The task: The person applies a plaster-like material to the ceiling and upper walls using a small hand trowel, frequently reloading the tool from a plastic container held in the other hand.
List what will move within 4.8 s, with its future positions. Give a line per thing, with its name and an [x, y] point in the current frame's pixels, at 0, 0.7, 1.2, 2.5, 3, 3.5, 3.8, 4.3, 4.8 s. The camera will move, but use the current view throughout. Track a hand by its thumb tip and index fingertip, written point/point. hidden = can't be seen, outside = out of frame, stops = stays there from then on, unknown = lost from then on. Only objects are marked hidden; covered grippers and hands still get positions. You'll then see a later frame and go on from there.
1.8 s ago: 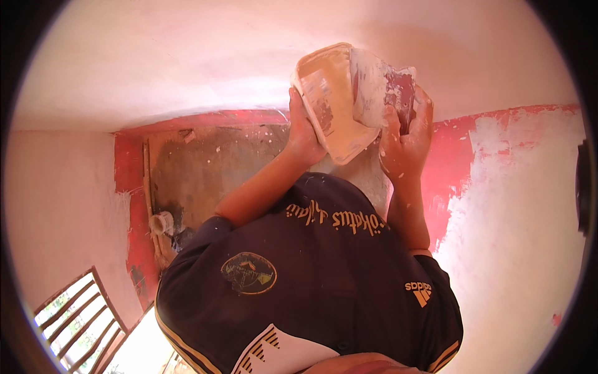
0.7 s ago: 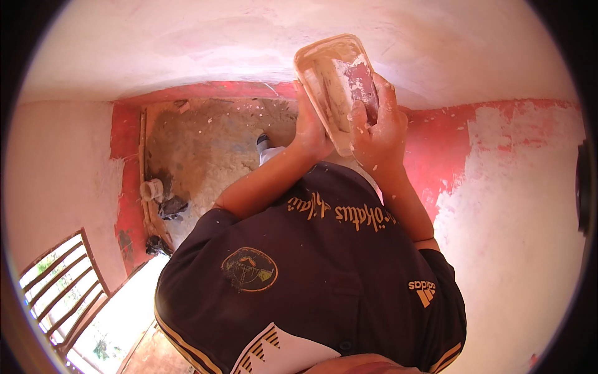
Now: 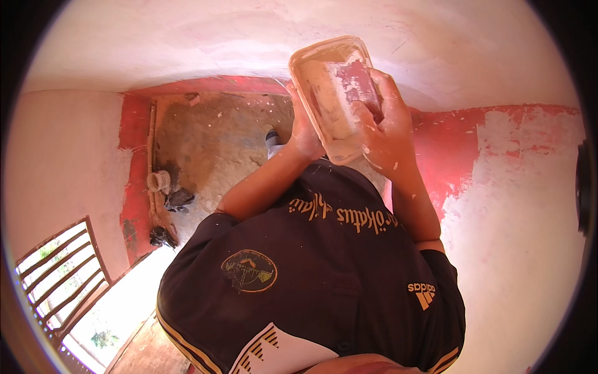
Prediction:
rectangular plastic plaster tub: [332, 98] [342, 108] [346, 114] [330, 94] [323, 92] [318, 93] [320, 96] [328, 100] [334, 100]
plaster-covered red hand scraper: [349, 92] [355, 101] [369, 106] hidden hidden hidden hidden hidden hidden
left hand: [293, 81]/[348, 72] [294, 85]/[353, 80] [307, 87]/[348, 87] [295, 74]/[337, 73] [291, 70]/[333, 76] [289, 74]/[327, 77] [288, 76]/[327, 75] [292, 78]/[335, 77] [298, 79]/[344, 77]
right hand: [361, 104]/[364, 73] [364, 115]/[364, 83] [378, 116]/[374, 89] unknown

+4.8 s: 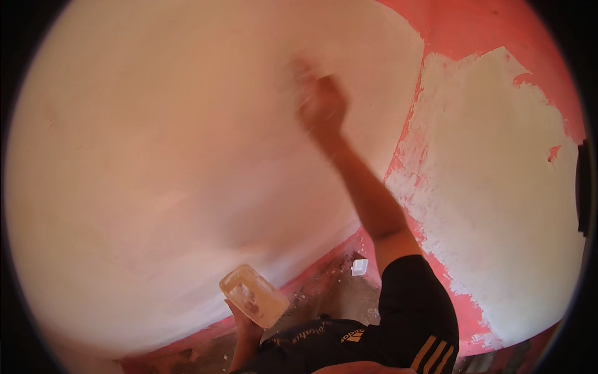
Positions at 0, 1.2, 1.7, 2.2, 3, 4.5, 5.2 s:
rectangular plastic plaster tub: [253, 295] [245, 294] stops
plaster-covered red hand scraper: [303, 77] [223, 142] [286, 137] [333, 158] [264, 188] [180, 184] [310, 71]
left hand: [225, 297]/[249, 279] [223, 300]/[239, 281] stops
right hand: [309, 86]/[300, 65] [249, 154]/[241, 143] [278, 153]/[273, 146] [329, 164]/[327, 152] [288, 187]/[280, 175] [207, 173]/[195, 164] [303, 91]/[298, 74]

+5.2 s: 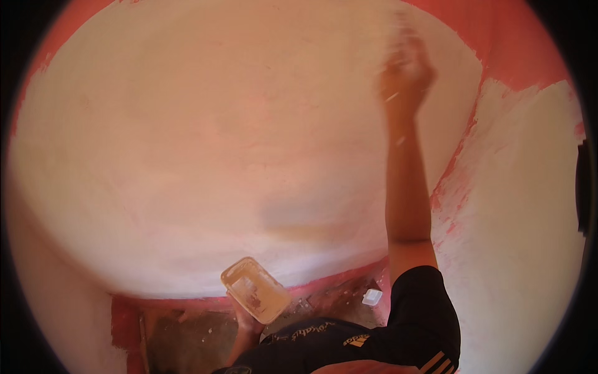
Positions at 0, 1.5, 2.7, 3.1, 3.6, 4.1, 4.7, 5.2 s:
rectangular plastic plaster tub: [255, 290] [253, 292] [246, 292] [247, 288] [247, 290] [247, 294] stops
plaster-covered red hand scraper: [400, 39] [402, 99] [286, 116] [157, 128] [177, 81] [257, 35] [253, 132] [292, 95]
left hand: [226, 290]/[253, 275] [235, 288]/[254, 280] [226, 289]/[244, 277] [225, 288]/[244, 273] [220, 293]/[242, 275] [219, 293]/[243, 278] [214, 295]/[239, 280] [215, 293]/[238, 278]
right hand: [387, 61]/[385, 39] [397, 125]/[398, 109] [313, 101]/[304, 83] [196, 124]/[174, 113] [200, 91]/[184, 81] [274, 65]/[254, 40] [265, 150]/[252, 128] [303, 116]/[288, 97]

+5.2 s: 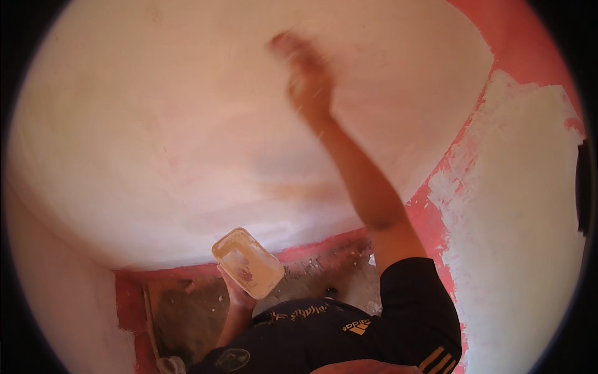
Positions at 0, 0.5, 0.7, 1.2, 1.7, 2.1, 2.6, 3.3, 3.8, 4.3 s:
plaster-covered red hand scraper: [290, 45] [292, 61] [366, 34] [396, 36] [302, 41] [291, 45] [341, 39] [252, 60] [205, 110] [224, 116]
right hand: [303, 67]/[284, 47] [316, 76]/[294, 59] [358, 57]/[352, 34] [367, 54]/[362, 24] [327, 60]/[309, 33] [340, 61]/[327, 38] [329, 60]/[317, 32] [282, 74]/[265, 57] [246, 121]/[218, 116] [254, 118]/[238, 106]

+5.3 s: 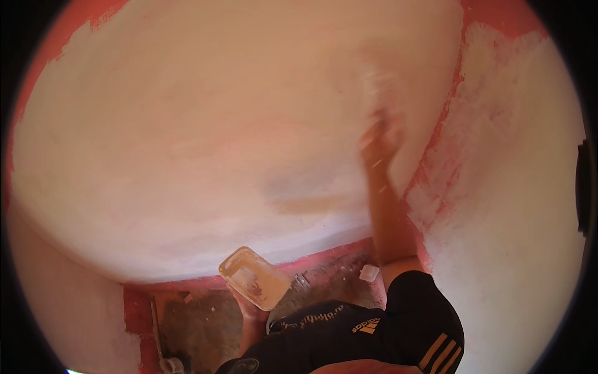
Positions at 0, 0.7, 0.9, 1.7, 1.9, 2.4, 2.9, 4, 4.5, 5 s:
rectangular plastic plaster tub: [254, 279] [239, 282] [239, 282] [245, 271] [242, 264] [280, 244] [286, 249] [283, 244] stops
plaster-covered red hand scraper: [376, 95] [419, 65] [346, 44] [293, 223] [290, 224] [303, 222] [304, 230] [295, 229] [289, 233] [302, 225]
left hand: [226, 280]/[247, 262] [210, 286]/[233, 265] [210, 287]/[231, 266] [209, 279]/[232, 252] [203, 271]/[231, 241] [241, 245]/[270, 224] [249, 251]/[277, 230] [250, 247]/[274, 226] [248, 248]/[272, 228] [252, 247]/[272, 226]
right hand: [373, 115]/[382, 93] [398, 75]/[406, 52] [337, 74]/[336, 45] [311, 222]/[309, 205] [306, 228]/[307, 209] [308, 225]/[307, 203] [309, 232]/[306, 208] [301, 234]/[298, 214] [295, 239]/[292, 218] [312, 227]/[312, 208]

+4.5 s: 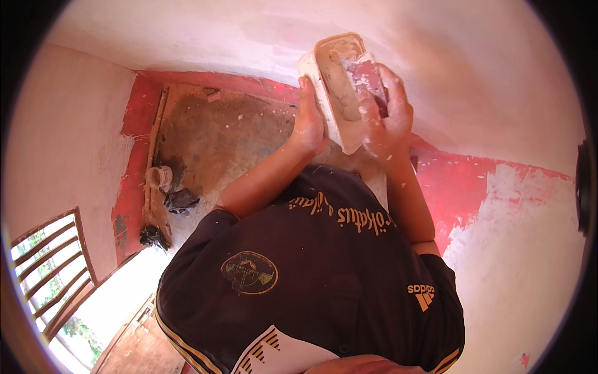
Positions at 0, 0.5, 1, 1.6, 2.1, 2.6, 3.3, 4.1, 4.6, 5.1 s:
rectangular plastic plaster tub: [336, 92] [341, 90] [414, 109] [443, 136] [422, 122] [417, 126] [422, 129] [440, 135] stops
plaster-covered red hand scraper: [360, 82] [380, 82] [461, 116] [506, 150] hidden hidden hidden hidden hidden hidden
left hand: [294, 76]/[336, 64] [302, 76]/[338, 62] [392, 89]/[409, 84] [427, 115]/[440, 115] [407, 112]/[421, 105] [403, 123]/[410, 105] [406, 122]/[416, 103] [425, 126]/[438, 112] [422, 125]/[435, 112] [423, 128]/[432, 110]
right hand: [363, 93]/[372, 65] [393, 92]/[402, 70] [468, 135]/[474, 121] [509, 160]/[516, 153] unknown

